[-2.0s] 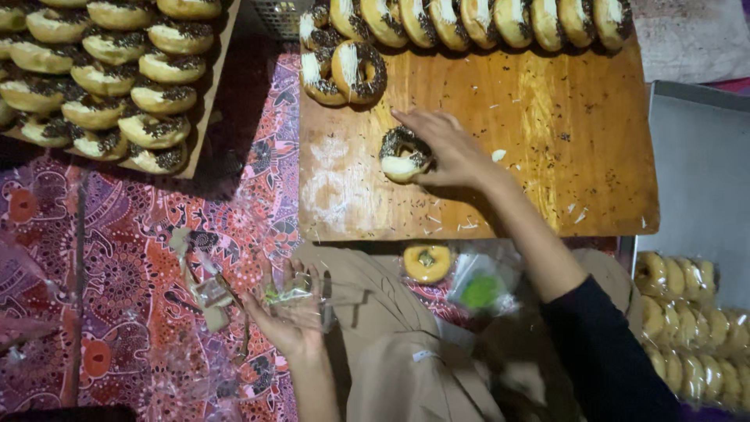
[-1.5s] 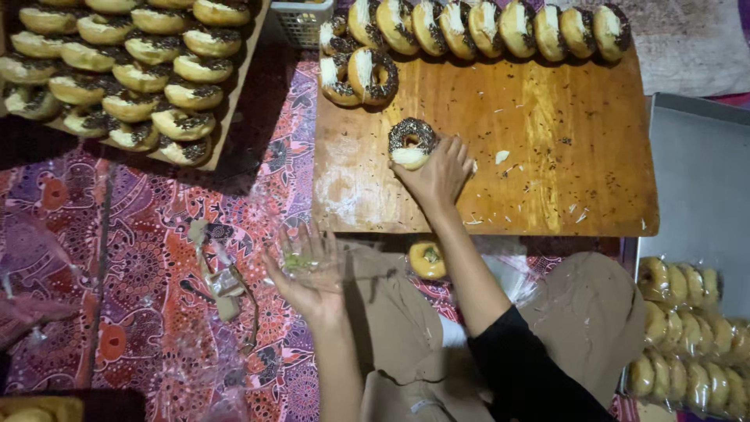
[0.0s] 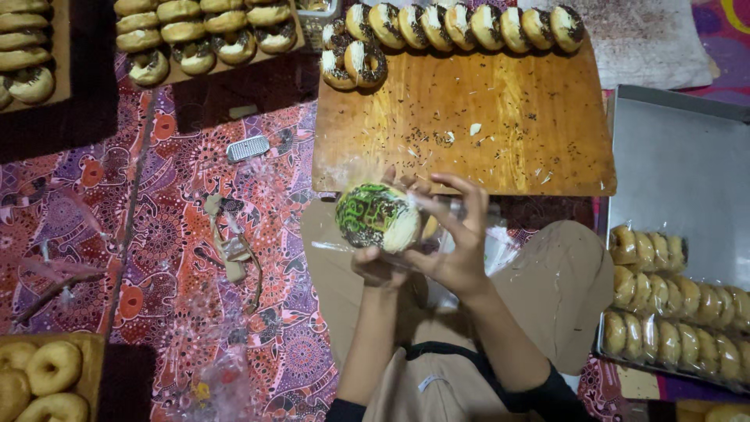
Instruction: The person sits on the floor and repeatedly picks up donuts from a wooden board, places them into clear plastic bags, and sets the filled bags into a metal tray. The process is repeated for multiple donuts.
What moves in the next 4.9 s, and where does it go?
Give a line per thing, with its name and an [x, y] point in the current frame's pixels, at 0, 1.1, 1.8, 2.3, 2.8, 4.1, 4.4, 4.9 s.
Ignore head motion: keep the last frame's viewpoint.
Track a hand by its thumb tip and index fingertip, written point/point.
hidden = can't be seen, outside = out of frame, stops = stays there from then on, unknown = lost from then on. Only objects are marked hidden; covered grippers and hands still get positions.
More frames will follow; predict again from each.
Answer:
chocolate and cheese donut: [377, 218] [434, 272] [358, 300] [363, 289] [344, 251] [378, 282] [365, 311] [367, 317]
clear bag with green logo: [375, 216] [434, 275] [361, 300] [365, 285] [345, 256] [374, 288] [365, 316] [367, 322]
stack of bagged donuts: [429, 225] [429, 225] [429, 225] [429, 225] [429, 225] [368, 246] [348, 283] [353, 289]
left hand: [378, 247]/[390, 170] [421, 292]/[414, 281] [347, 302]/[339, 285] [325, 253]/[327, 258] [334, 275]/[316, 271] [389, 307]/[348, 240] [374, 341]/[345, 265] [378, 349]/[372, 294]
right hand: [395, 250]/[407, 199] [451, 279]/[438, 254] [483, 259]/[471, 230] [380, 236]/[381, 245] [375, 254]/[378, 263] [383, 305]/[399, 221] [371, 327]/[357, 253] [377, 334]/[352, 269]

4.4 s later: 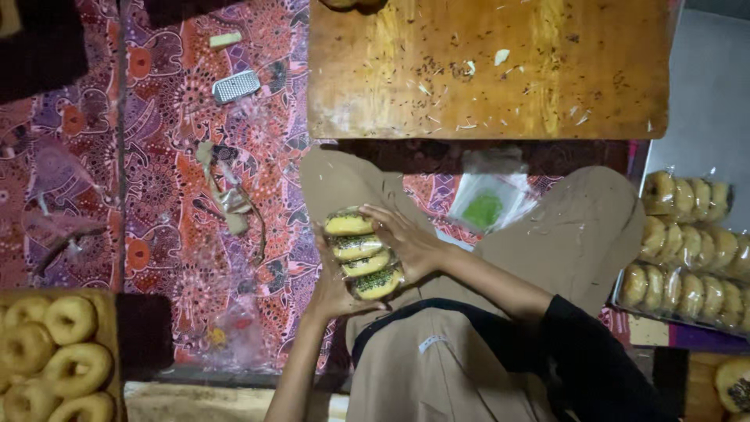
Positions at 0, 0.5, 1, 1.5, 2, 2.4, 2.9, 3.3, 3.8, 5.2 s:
chocolate and cheese donut: [376, 282] [379, 287] [443, 270] hidden hidden hidden hidden hidden hidden hidden
clear bag with green logo: [376, 284] [379, 288] [443, 271] hidden hidden hidden hidden hidden hidden hidden
stack of bagged donuts: [359, 250] [364, 253] [450, 232] outside outside outside outside outside outside outside
chocolate and cheese donut: outside outside outside outside outside outside outside outside outside [390, 33]
clear bag with green logo: hidden hidden hidden hidden hidden hidden hidden hidden [489, 213] [306, 171]
left hand: [387, 307]/[355, 230] [390, 314]/[384, 258] [454, 286]/[430, 218] [419, 198]/[401, 183] [373, 219]/[362, 203] [370, 220]/[367, 204] [381, 228]/[390, 215] [416, 235]/[416, 226] [470, 213]/[472, 188] [262, 171]/[286, 149]
right hand: [382, 292]/[367, 220] [389, 298]/[362, 235] [448, 287]/[456, 219] outside outside outside outside outside [508, 189]/[508, 187] [388, 53]/outside

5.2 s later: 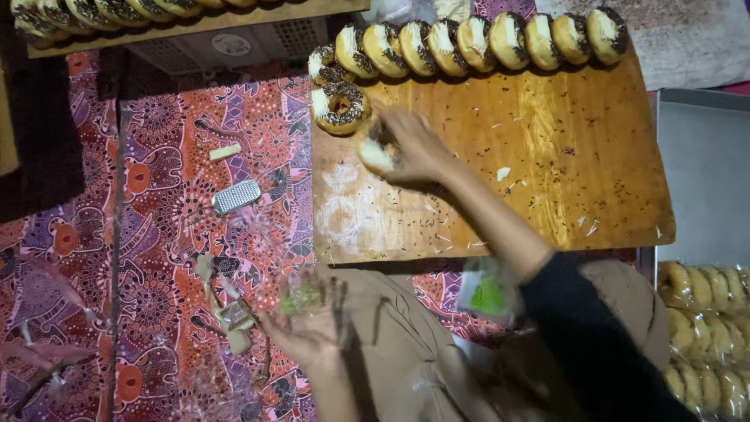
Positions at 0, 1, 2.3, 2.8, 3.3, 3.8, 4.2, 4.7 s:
chocolate and cheese donut: [382, 152] [419, 332] [457, 412] outside [364, 318] [425, 286] [422, 274] [422, 274]
clear bag with green logo: [307, 302] [346, 291] [460, 409] [426, 419] [364, 320] [424, 287] [422, 276] [422, 276]
clear bag with green logo: hidden hidden hidden hidden hidden hidden [522, 314] [543, 343]
left hand: [261, 314]/[285, 278] [296, 328]/[325, 274] outside outside [342, 362]/[339, 363] [413, 288]/[403, 287] [459, 352]/[443, 325] [535, 348]/[513, 307]
right hand: [382, 174]/[383, 108] [429, 370]/[486, 286] outside outside/[463, 406] [395, 326]/[397, 328] [615, 272]/[625, 273] [550, 250]/[549, 227] [589, 333]/[579, 324]

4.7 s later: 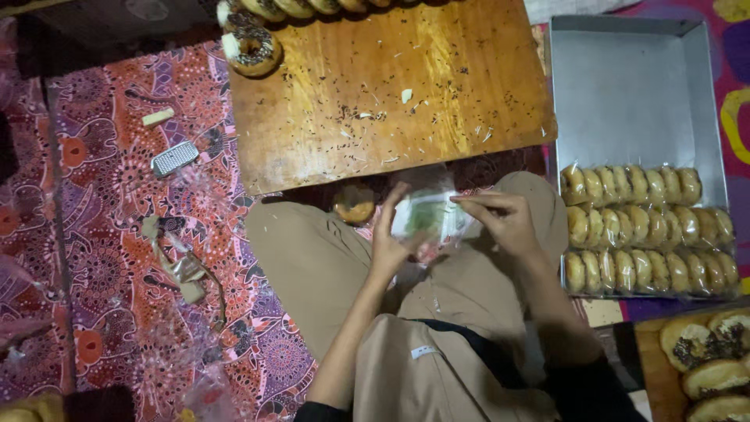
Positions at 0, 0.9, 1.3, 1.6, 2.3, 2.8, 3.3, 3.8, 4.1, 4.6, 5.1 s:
chocolate and cheese donut: [251, 50] [251, 50] [251, 50] [251, 50] [238, 42] [296, 115] [302, 167] [311, 229] [318, 226] [289, 216] [342, 239]
clear bag with green logo: [429, 219] [388, 269] [350, 172] [351, 136] [231, 212] [219, 245] [234, 214] [283, 223] [285, 223] [291, 217] [343, 243]
left hand: [424, 225]/[405, 196] [374, 242]/[388, 244] [373, 209]/[377, 185] [381, 181]/[381, 154] [193, 208]/[203, 196] [178, 245]/[189, 226] [192, 228]/[222, 199] [240, 234]/[244, 189] [234, 230]/[234, 189] [271, 238]/[283, 171] [312, 246]/[301, 218]
right hand: [465, 207]/[459, 202] [390, 285]/[387, 271] [380, 205]/[344, 180] [359, 151]/[329, 129] [224, 71]/[242, 13] [331, 139]/[345, 82] [306, 198]/[317, 144] [323, 254]/[334, 210] [328, 254]/[338, 209] [310, 255]/[315, 194] [366, 260]/[355, 250]

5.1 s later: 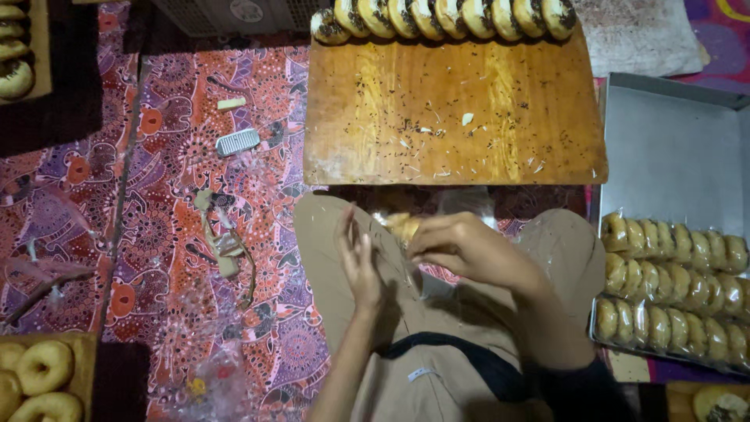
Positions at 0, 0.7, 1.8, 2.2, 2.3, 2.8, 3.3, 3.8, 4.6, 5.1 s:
chocolate and cheese donut: [389, 204] [389, 204] [389, 204] [396, 214] [399, 212] [530, 261] outside outside stops
clear bag with green logo: [389, 206] [389, 206] [389, 206] [395, 215] [399, 213] [529, 261] outside outside stops
chocolate and cheese donut: [402, 230] [405, 238] [344, 237] [382, 217] [390, 212] [517, 262] outside outside stops
clear bag with green logo: [402, 234] [407, 245] [345, 242] [381, 219] [390, 213] [515, 263] outside outside stops
clear bag with green logo: hidden hidden hidden hidden hidden hidden [477, 240] [477, 240] [452, 241] [482, 225]
left hand: [370, 234]/[362, 207] [401, 271]/[403, 256] [325, 250]/[321, 257] [370, 217]/[366, 213] [382, 211]/[375, 211] [493, 257]/[484, 229] [620, 288]/[587, 214] [551, 319]/[540, 291] [257, 308]/[243, 302] [507, 235]/[509, 223]
right hand: [423, 253]/[415, 241] [437, 258]/[435, 242] [368, 240]/[370, 245] [390, 214]/[406, 207] [391, 210]/[414, 207] [531, 265]/[545, 243] outside outside [467, 230]/[470, 228] [491, 257]/[486, 234]

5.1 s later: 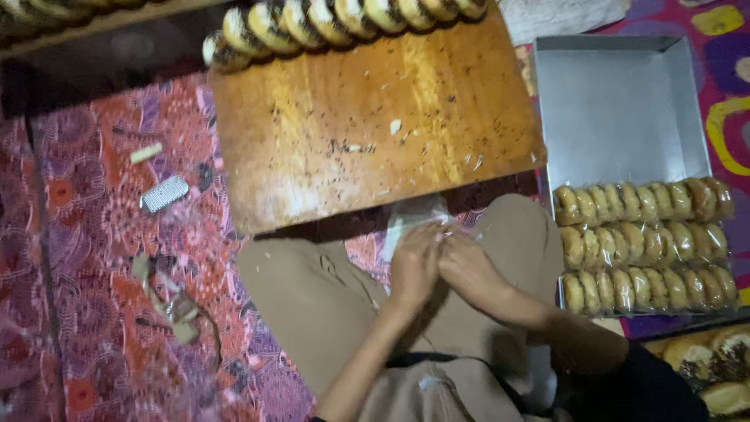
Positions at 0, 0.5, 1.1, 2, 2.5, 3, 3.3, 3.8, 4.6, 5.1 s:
chocolate and cheese donut: [471, 5] [471, 5] [499, 18] [364, 240] [343, 230] [374, 268] [401, 294] [325, 301] [295, 276] hidden
clear bag with green logo: [424, 232] [358, 174] [281, 211] [305, 228] [344, 239] [377, 278] [399, 314] [323, 314] [297, 279] hidden
left hand: [447, 242]/[447, 229] [322, 154]/[322, 139] [250, 193]/[258, 183] [270, 234]/[287, 204] [318, 240]/[343, 208] [349, 276]/[330, 256] [378, 311]/[368, 303] [331, 337]/[319, 331] [272, 293]/[270, 300] [364, 233]/[345, 220]
right hand: [440, 261]/[431, 239] [384, 202]/[367, 162] [474, 37]/outside [362, 278]/[378, 225] [361, 276]/[366, 220] [387, 292]/[380, 280] [402, 302]/[382, 276] [411, 262]/[402, 248] [338, 271]/[350, 272] [407, 252]/[410, 248]

